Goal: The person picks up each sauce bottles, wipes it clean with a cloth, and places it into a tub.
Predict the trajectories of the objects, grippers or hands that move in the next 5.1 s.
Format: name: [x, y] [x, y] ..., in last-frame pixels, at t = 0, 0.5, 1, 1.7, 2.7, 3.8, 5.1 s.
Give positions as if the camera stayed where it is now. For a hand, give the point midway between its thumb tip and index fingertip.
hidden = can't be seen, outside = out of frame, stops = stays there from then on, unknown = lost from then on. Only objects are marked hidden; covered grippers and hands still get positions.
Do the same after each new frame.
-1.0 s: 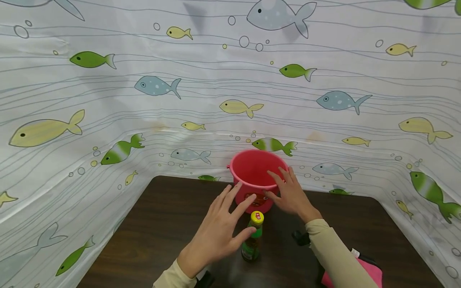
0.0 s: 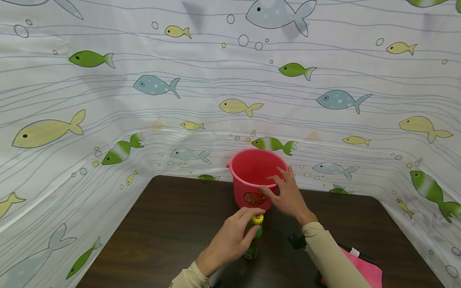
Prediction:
green sauce bottle with yellow cap: [253, 238] [252, 237] [248, 230] [233, 174] [247, 148] [250, 174] [251, 180]
left hand: [258, 223] [256, 221] [248, 212] [229, 153] [245, 126] [249, 159] [249, 170]

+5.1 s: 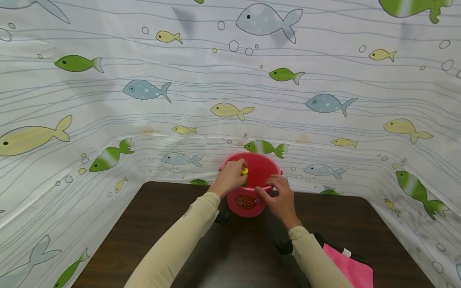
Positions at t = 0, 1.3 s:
left hand: [241, 173] [230, 190]

